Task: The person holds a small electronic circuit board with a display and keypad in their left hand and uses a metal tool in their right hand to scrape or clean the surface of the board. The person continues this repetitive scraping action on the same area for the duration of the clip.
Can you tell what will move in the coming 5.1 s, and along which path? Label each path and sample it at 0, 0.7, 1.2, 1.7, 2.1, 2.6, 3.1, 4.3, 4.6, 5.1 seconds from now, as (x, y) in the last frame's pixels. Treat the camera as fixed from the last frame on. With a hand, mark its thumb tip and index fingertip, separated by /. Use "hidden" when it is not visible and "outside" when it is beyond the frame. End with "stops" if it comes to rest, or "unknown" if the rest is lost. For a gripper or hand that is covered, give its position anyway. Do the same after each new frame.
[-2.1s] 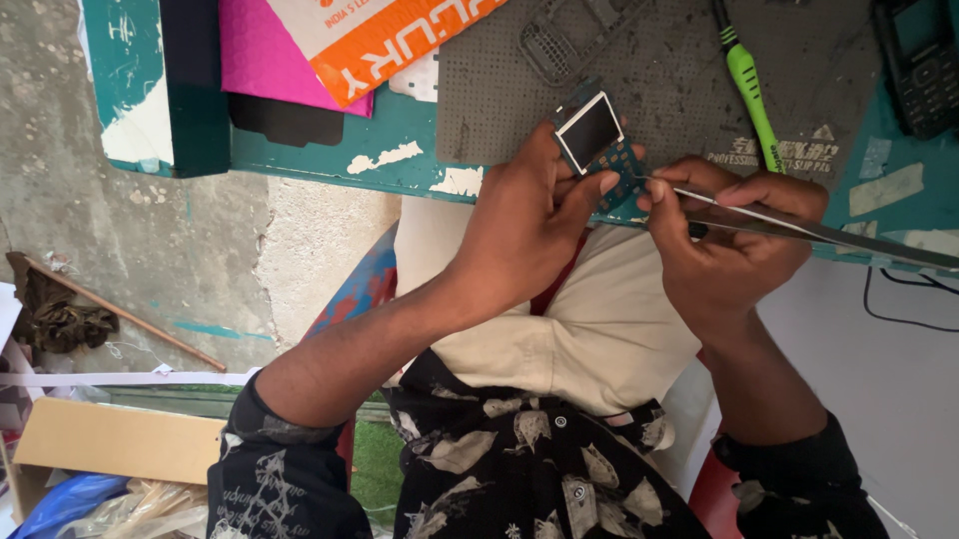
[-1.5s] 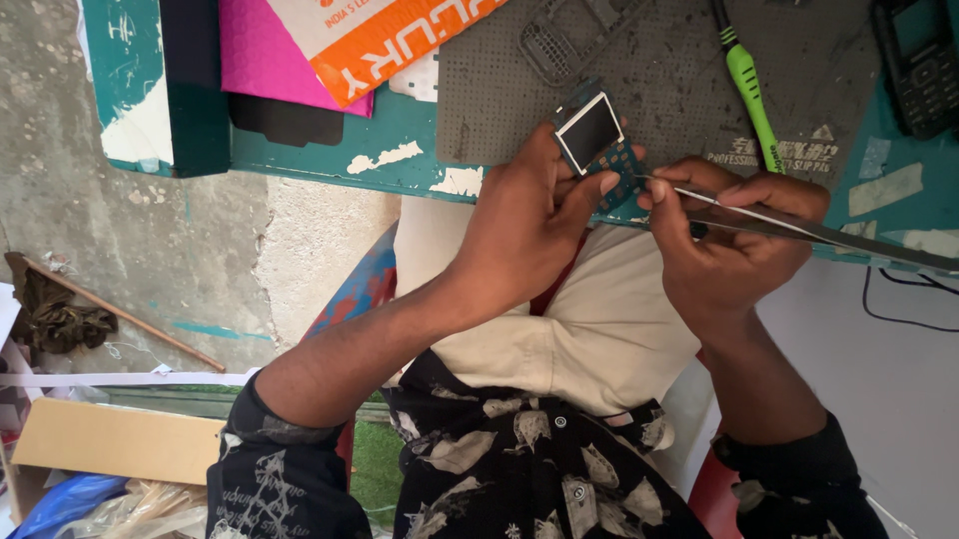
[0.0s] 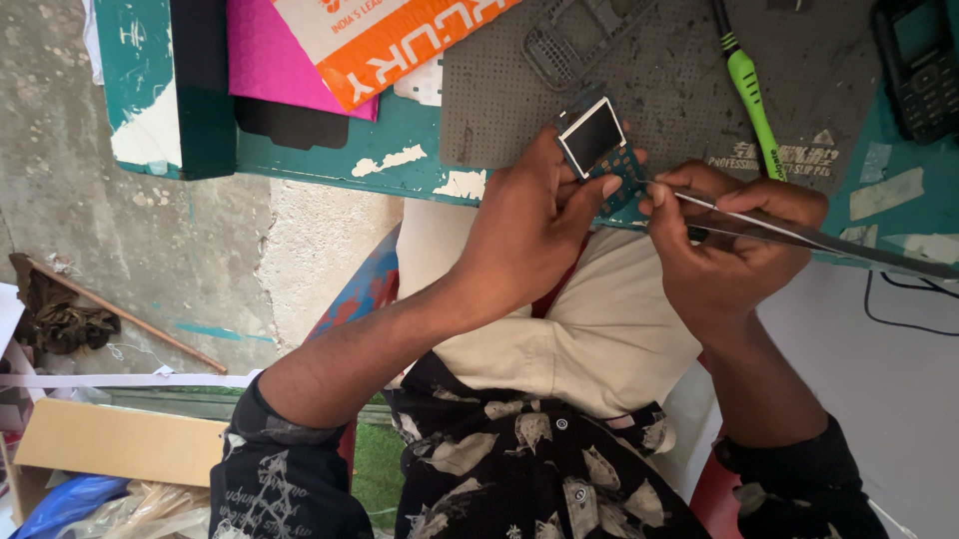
phone circuit board with display: (602, 150) (604, 150) (603, 152) (605, 151) (604, 151) (594, 155) stops
long metal tweezers: (809, 237) (805, 232) (802, 231) (802, 229) (802, 230) (791, 234) (765, 235) (763, 235) (764, 238) (776, 233)
left hand: (611, 180)/(606, 136) (610, 180)/(605, 139) (611, 179)/(609, 134) (611, 181)/(609, 135) (609, 178)/(610, 135) (600, 186)/(593, 155) (593, 184)/(588, 157) stops
right hand: (664, 184)/(733, 192) (662, 185)/(733, 189) (663, 184)/(733, 188) (662, 185)/(734, 190) (661, 183)/(734, 188) (653, 191)/(723, 193) (639, 198)/(711, 193) stops

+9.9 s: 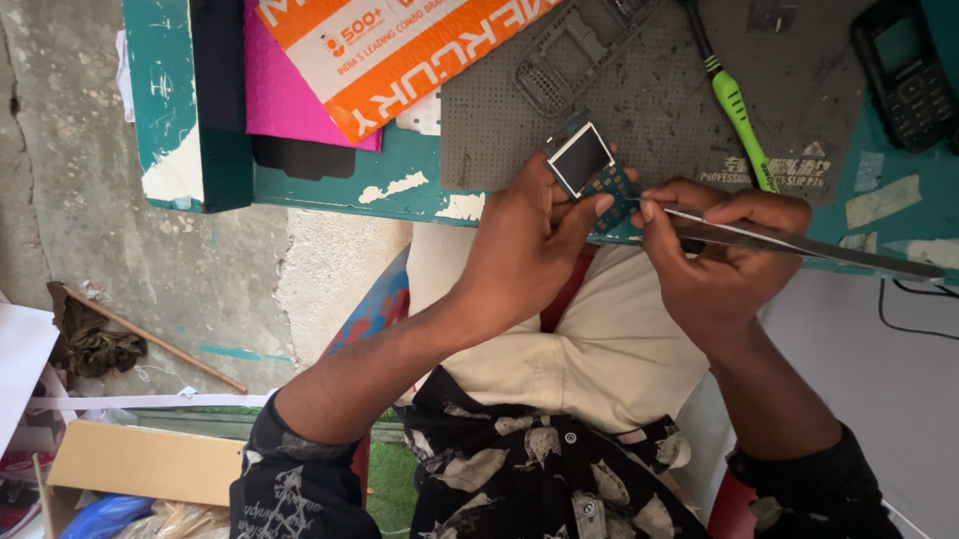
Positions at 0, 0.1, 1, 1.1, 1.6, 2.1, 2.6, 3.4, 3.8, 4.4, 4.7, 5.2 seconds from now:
phone circuit board with display: (593, 172) (594, 172) (594, 172) (592, 173) (592, 173) (592, 173) (593, 172) (594, 172) (593, 170) (575, 160) (566, 149) (557, 141)
long metal tweezers: (788, 241) (789, 241) (790, 241) (788, 241) (787, 242) (788, 244) (789, 242) (790, 241) (787, 242) (727, 213) (706, 193) (696, 238)
left hand: (602, 199)/(588, 174) (601, 200)/(587, 175) (602, 199)/(590, 174) (603, 199)/(588, 177) (602, 201)/(588, 177) (601, 203)/(586, 178) (603, 200)/(591, 173) (605, 198)/(595, 170) (601, 198)/(589, 174) (585, 182)/(581, 162) (577, 172)/(576, 149) (570, 160)/(566, 135)
right hand: (652, 204)/(720, 201) (652, 205)/(721, 203) (653, 203)/(720, 203) (651, 204)/(719, 201) (651, 204)/(719, 201) (651, 206)/(717, 204) (651, 207)/(718, 204) (652, 205)/(718, 202) (651, 205)/(722, 203) (627, 194)/(680, 184) (624, 180)/(674, 174) (613, 217)/(667, 200)

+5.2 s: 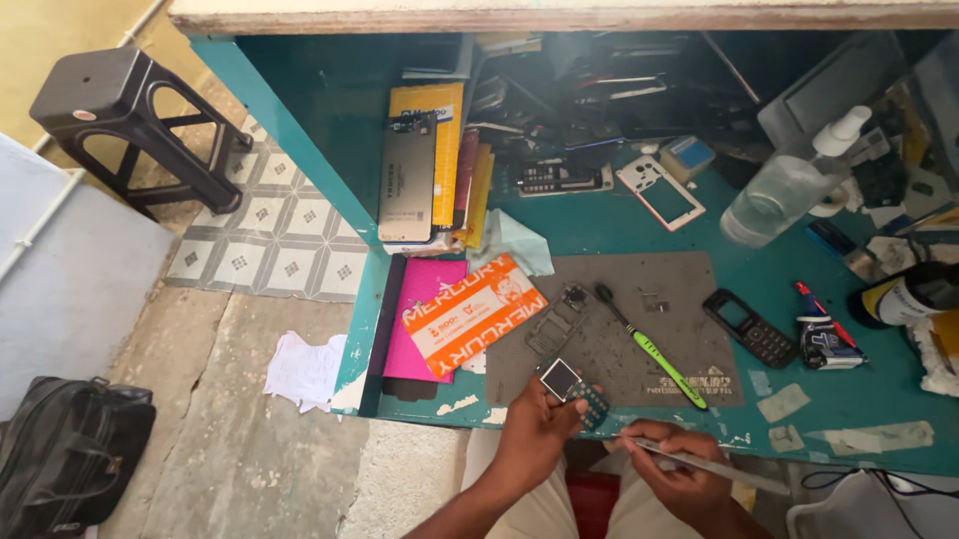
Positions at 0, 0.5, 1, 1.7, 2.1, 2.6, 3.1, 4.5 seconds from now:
long metal tweezers: (701, 463) (693, 462) (692, 471) (693, 473) (692, 473) (719, 492) (735, 492) (752, 480)
left hand: (582, 402)/(577, 385) (583, 403)/(578, 386) (584, 406)/(579, 382) (584, 407)/(579, 387) (583, 407)/(578, 388) (589, 414)/(585, 397) (594, 419)/(588, 400) (593, 427)/(588, 384)
right hand: (629, 449)/(664, 429) (626, 448)/(658, 434) (623, 454)/(656, 438) (622, 453)/(653, 441) (621, 452)/(652, 442) (642, 472)/(664, 460) (641, 463)/(677, 452) (655, 458)/(691, 443)

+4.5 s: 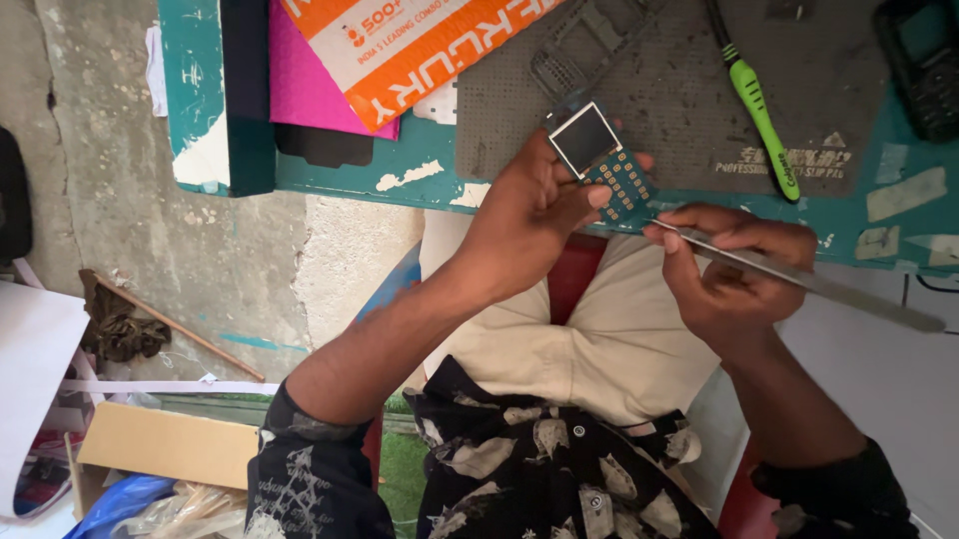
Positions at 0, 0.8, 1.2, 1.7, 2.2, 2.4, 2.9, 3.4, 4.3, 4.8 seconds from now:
phone circuit board with display: (599, 156) (606, 163) (611, 160) (620, 156) (621, 157) (624, 157) stops
left hand: (601, 193)/(606, 133) (607, 195)/(610, 144) (614, 191)/(613, 134) (622, 193)/(622, 142) (624, 190)/(622, 148) (624, 190)/(621, 147) (629, 189)/(622, 140) (630, 188)/(622, 144) stops

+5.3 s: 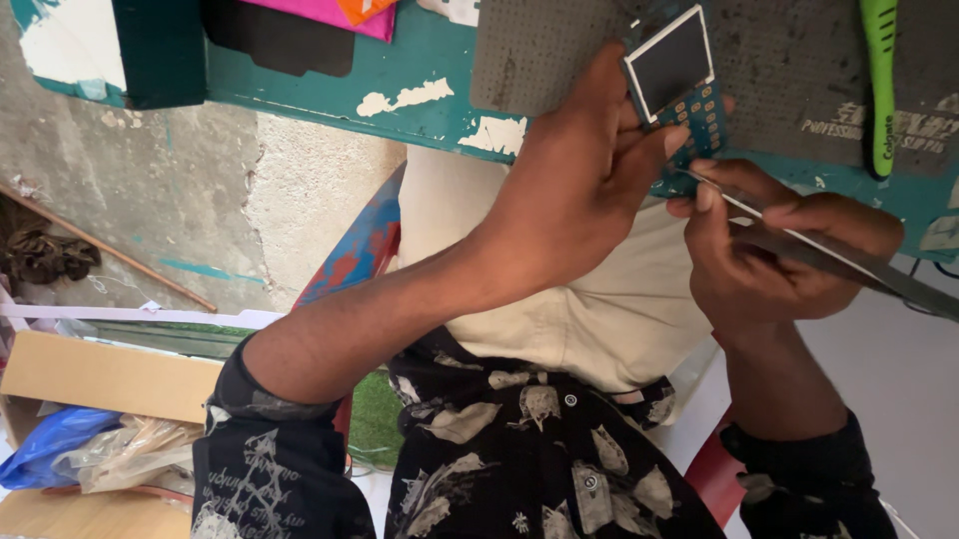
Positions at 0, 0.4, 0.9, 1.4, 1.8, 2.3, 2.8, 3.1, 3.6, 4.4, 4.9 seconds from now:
left hand: (671, 138)/(663, 79) (672, 136)/(659, 80) (665, 139)/(659, 80) (672, 134)/(664, 79) (667, 137)/(655, 78) (666, 137)/(659, 83) (669, 136)/(658, 85) (655, 147)/(639, 102) (672, 139)/(659, 82) stops

